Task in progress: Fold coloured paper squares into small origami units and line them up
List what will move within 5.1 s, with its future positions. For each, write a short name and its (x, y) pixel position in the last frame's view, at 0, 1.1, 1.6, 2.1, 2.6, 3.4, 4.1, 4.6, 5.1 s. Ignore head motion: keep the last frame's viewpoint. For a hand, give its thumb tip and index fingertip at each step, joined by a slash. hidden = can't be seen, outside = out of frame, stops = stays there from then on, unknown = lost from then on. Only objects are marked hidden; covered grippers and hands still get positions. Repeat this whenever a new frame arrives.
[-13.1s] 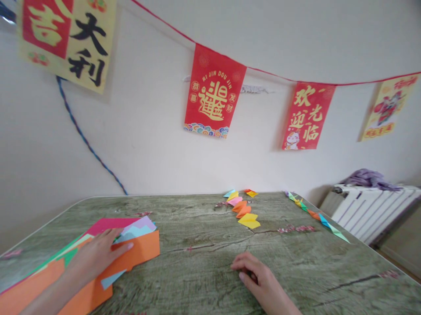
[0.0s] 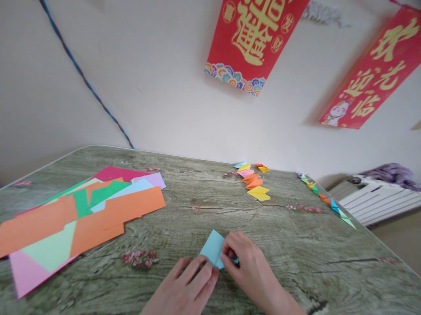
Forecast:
left hand: (207, 299)/(217, 272) (205, 286)/(218, 272) (204, 277)/(217, 265) (209, 255)/(213, 262) (208, 249)/(211, 255) (209, 247)/(211, 256) (190, 242)/(200, 242) (212, 300)/(213, 265) (208, 294)/(214, 262)
right hand: (227, 255)/(226, 260) (246, 259)/(229, 246) (236, 264)/(222, 252) (233, 278)/(229, 287) (229, 286)/(228, 282) (232, 285)/(227, 283) (228, 286)/(224, 279) (229, 284)/(221, 277) (235, 281)/(223, 276)

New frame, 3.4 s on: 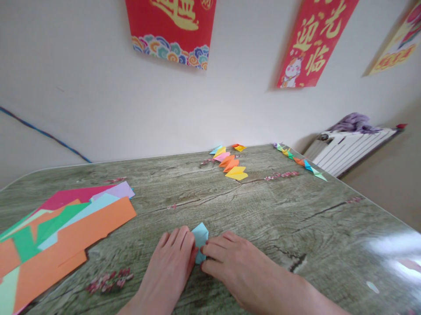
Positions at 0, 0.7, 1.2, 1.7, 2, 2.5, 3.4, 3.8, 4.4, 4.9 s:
light blue origami paper: (200, 241) (193, 244) (195, 241) (194, 241) (195, 242) (200, 242) (203, 256) (204, 256) (203, 256) (198, 252)
left hand: (188, 244)/(192, 252) (165, 247)/(178, 243) (197, 295)/(194, 261) (193, 290)/(194, 258) (190, 293)/(193, 259) (186, 278)/(180, 243) (189, 261)/(205, 249) (195, 267)/(205, 252) (197, 263)/(205, 253) (190, 245)/(192, 240)
right hand: (212, 275)/(207, 275) (209, 277)/(204, 272) (210, 275)/(201, 271) (215, 270)/(202, 270) (212, 273)/(203, 274) (200, 277)/(198, 271) (213, 263)/(202, 244) (209, 273)/(202, 249) (204, 256)/(203, 251) (203, 243)/(201, 243)

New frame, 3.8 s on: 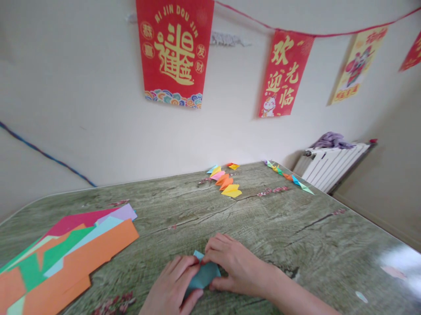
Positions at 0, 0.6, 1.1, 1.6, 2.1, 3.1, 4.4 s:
light blue origami paper: (203, 274) (202, 274) (198, 271) (197, 270) (197, 271) (197, 271) (197, 260)
left hand: (196, 287)/(204, 270) (197, 281)/(204, 271) (191, 264)/(192, 260) (187, 262)/(194, 256) (184, 264)/(192, 255) (185, 274)/(197, 248) (188, 264)/(195, 260)
right hand: (209, 292)/(202, 267) (204, 275)/(203, 269) (203, 261)/(200, 261) (202, 260)/(197, 259) (203, 263)/(198, 258) (214, 257)/(209, 243) (208, 253)/(202, 253)

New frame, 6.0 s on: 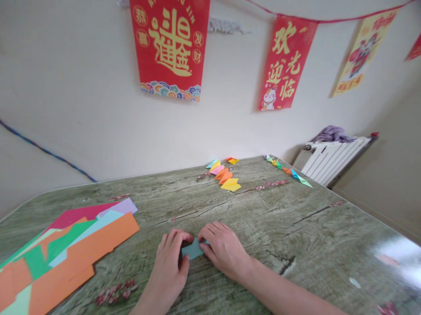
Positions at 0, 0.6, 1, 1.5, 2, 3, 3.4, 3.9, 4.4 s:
light blue origami paper: (193, 249) (197, 248) (196, 250) (196, 256) (196, 258) (198, 229) (196, 237) (197, 243) (206, 248)
left hand: (183, 256)/(193, 247) (182, 256)/(196, 248) (190, 258)/(196, 252) (194, 260)/(196, 255) (191, 264)/(194, 263) (198, 234)/(193, 221) (201, 243)/(203, 231) (199, 248)/(202, 236) (200, 255)/(194, 233)
right hand: (201, 247)/(200, 244) (223, 248)/(203, 236) (208, 257)/(200, 247) (201, 258)/(198, 251) (203, 261)/(198, 256) (205, 239)/(198, 237) (203, 249)/(193, 239) (206, 251)/(194, 236) (215, 244)/(201, 241)

